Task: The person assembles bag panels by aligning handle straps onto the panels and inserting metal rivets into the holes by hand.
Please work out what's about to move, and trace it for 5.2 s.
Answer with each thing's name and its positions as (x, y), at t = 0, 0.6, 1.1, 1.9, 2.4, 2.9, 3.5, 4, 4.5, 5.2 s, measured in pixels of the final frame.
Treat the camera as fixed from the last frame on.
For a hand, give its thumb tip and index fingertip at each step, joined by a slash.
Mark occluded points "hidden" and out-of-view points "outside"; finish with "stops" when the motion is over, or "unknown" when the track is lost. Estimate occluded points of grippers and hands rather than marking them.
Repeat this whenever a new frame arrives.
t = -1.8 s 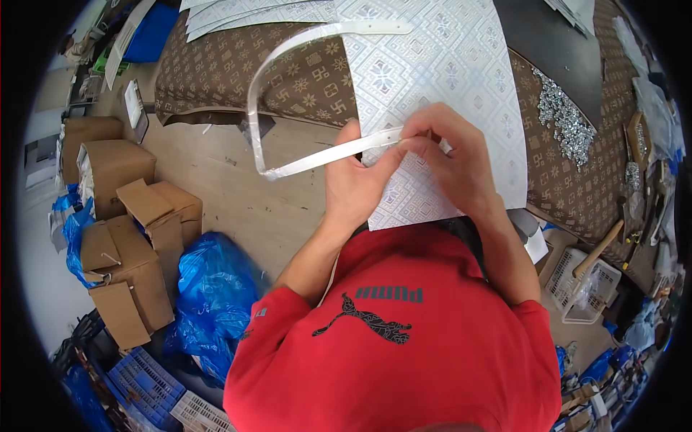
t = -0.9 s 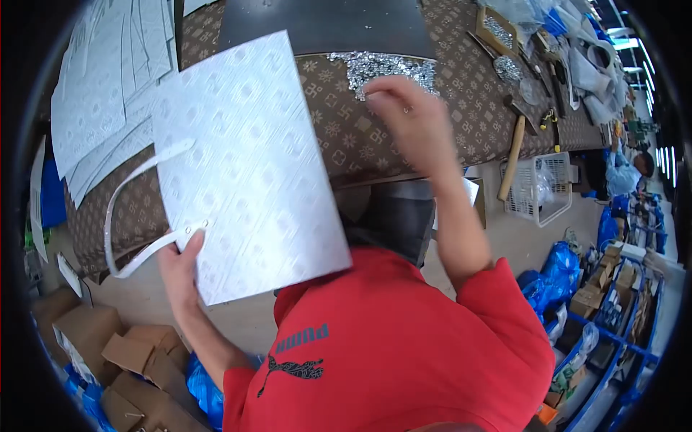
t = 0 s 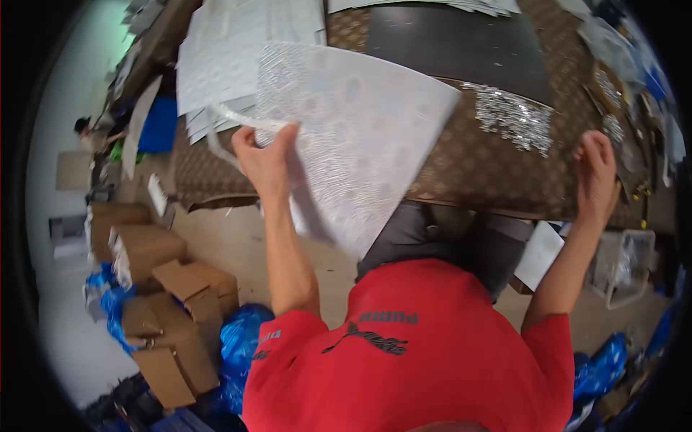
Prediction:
white patterned bag panel with handle strap: (346, 140) (435, 282) (447, 277) (451, 252) (447, 251) (442, 277) (443, 289) (362, 158) (399, 152) (390, 158)
left hand: (290, 124)/(261, 126) (393, 245)/(386, 236) (420, 255)/(416, 235) (404, 234)/(415, 214) (406, 228)/(419, 217) (405, 239)/(412, 233) (404, 262)/(422, 255) (279, 182)/(271, 150) (344, 147)/(327, 129) (355, 153)/(344, 147)
right hand: (586, 138)/(586, 130) (410, 242)/(410, 241) (416, 241)/(412, 231) (559, 132)/(559, 125) (563, 136)/(558, 126) (428, 232)/(427, 233) (422, 256)/(424, 234) (551, 156)/(554, 150) (558, 145)/(555, 145) (373, 147)/(370, 141)

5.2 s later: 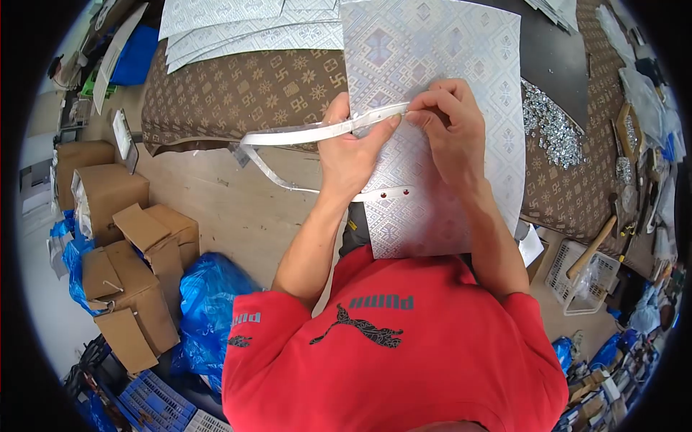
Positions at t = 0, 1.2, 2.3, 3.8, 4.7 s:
white patterned bag panel with handle strap: (435, 135) (441, 131) (438, 130) (448, 126) outside
white patterned bag panel with handle strap: (222, 11) (222, 11) (222, 11) (222, 11) outside
left hand: (394, 118)/(379, 107) (386, 111)/(362, 86) (391, 111)/(374, 86) (390, 119)/(377, 117) outside
right hand: (415, 115)/(417, 109) (566, 168)/(569, 165) (576, 157)/(576, 156) (389, 117)/(396, 106) (598, 25)/(585, 19)

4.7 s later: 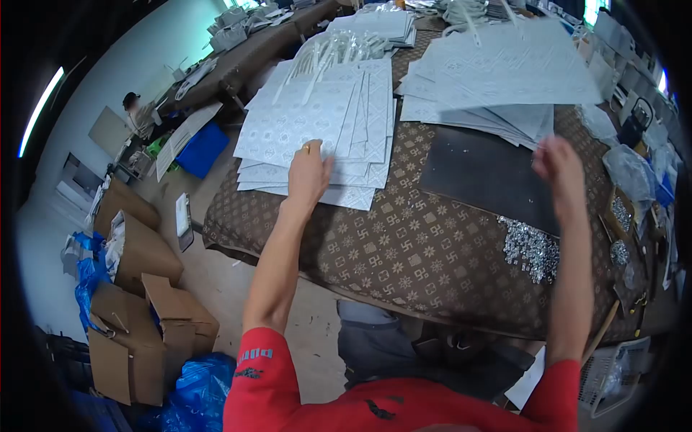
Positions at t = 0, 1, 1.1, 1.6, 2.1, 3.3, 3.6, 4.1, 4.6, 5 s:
white patterned bag panel with handle strap: (297, 119) (417, 280) (442, 302) (420, 331) (457, 353) (454, 365) (452, 361) (458, 365) (458, 370) (459, 379)
left hand: (328, 157)/(318, 144) (351, 279)/(321, 242) (339, 271)/(312, 227) (362, 301)/(350, 290) (414, 330)/(420, 333) (413, 338)/(425, 334) (419, 328)/(428, 327) (430, 335)/(433, 340) (430, 339)/(437, 342) (433, 353)/(437, 355)
right hand: (551, 138)/(544, 138) (485, 292)/(486, 274) (505, 309)/(508, 292) (577, 267)/(578, 262) (511, 301)/(511, 299) (547, 274)/(547, 267) (571, 272)/(573, 267) (507, 308)/(507, 304) (457, 333)/(456, 333) (456, 347)/(457, 345)

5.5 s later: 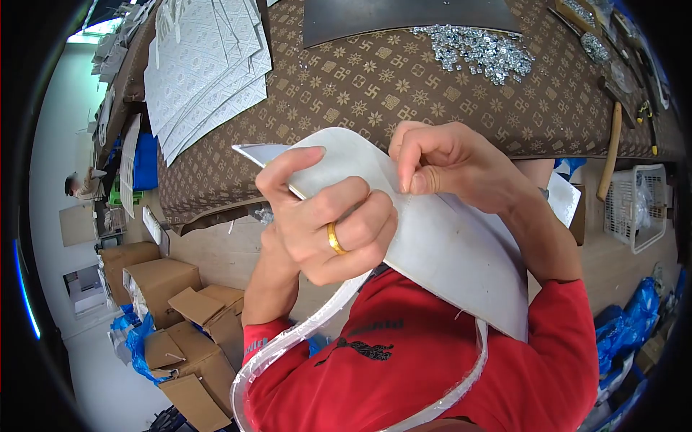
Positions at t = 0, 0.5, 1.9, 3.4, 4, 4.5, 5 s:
white patterned bag panel with handle strap: (438, 238) (439, 248) (308, 103) (290, 101) (296, 100) (303, 99) (305, 96)
left hand: (376, 225)/(380, 222) (380, 230)/(383, 231) (285, 149)/(272, 132) (288, 145)/(271, 129) (289, 147)/(274, 132) (288, 150)/(270, 137) (293, 153)/(271, 136)
right hand: (404, 193)/(413, 194) (399, 207)/(403, 196) (544, 63)/(538, 60) (300, 128)/(299, 125) (302, 141)/(296, 135) (356, 52)/(356, 44) (428, 34)/(434, 29)

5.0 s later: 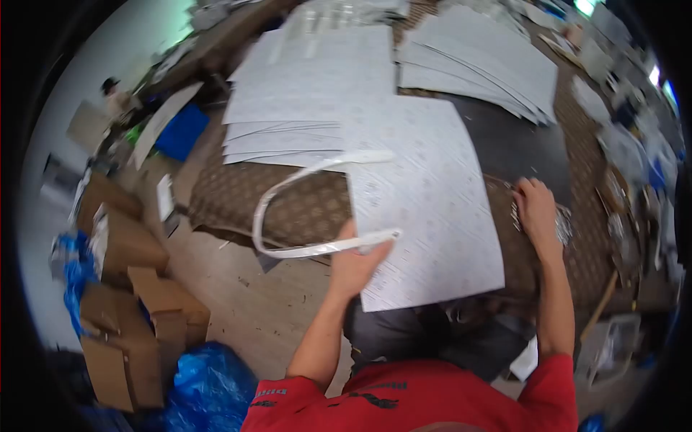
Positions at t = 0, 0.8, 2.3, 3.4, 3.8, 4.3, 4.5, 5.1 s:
white patterned bag panel with handle strap: (422, 203) (425, 208) (423, 218) (440, 219) (383, 249) (385, 239) (389, 240) (455, 346)
left hand: (389, 243)/(373, 217) (390, 241)/(375, 212) (393, 256)/(380, 240) (378, 287)/(367, 275) (308, 255)/(303, 239) (340, 211)/(307, 187) (378, 204)/(345, 179) (433, 294)/(427, 286)
right hand: (516, 194)/(521, 192) (511, 196)/(509, 191) (456, 232)/(453, 229) (433, 292)/(445, 280) (576, 240)/(581, 233) (580, 234)/(580, 234) (584, 236)/(584, 237) (545, 263)/(543, 259)

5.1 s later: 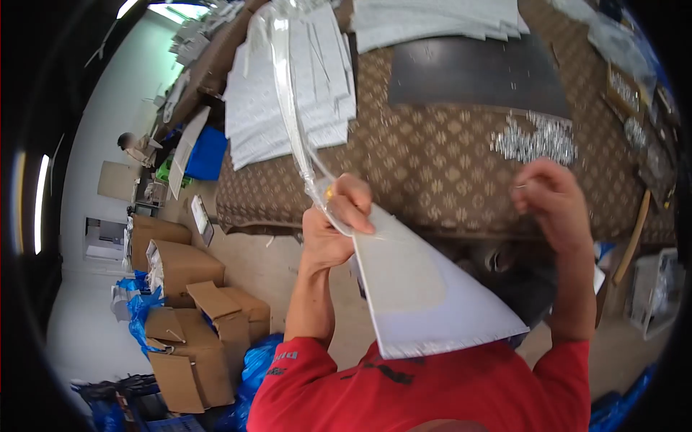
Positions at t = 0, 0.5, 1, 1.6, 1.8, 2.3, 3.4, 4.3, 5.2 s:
white patterned bag panel with handle strap: (416, 292) (448, 317) (460, 286) (441, 269) (450, 285) (468, 319) (438, 223) (448, 187) (454, 190)
left hand: (382, 237)/(367, 229) (418, 259)/(409, 256) (424, 247)/(431, 236) (432, 252)/(430, 235) (430, 253)/(426, 235) (444, 270)/(446, 259) (380, 231)/(381, 199) (387, 190)/(380, 173) (408, 195)/(398, 171)
right hand: (529, 185)/(525, 180) (426, 266)/(428, 260) (533, 173)/(533, 165) (583, 154)/(584, 153) (576, 173)/(576, 171) (465, 266)/(465, 258) (582, 159)/(583, 155) (587, 156)/(590, 149) (560, 147)/(556, 140)

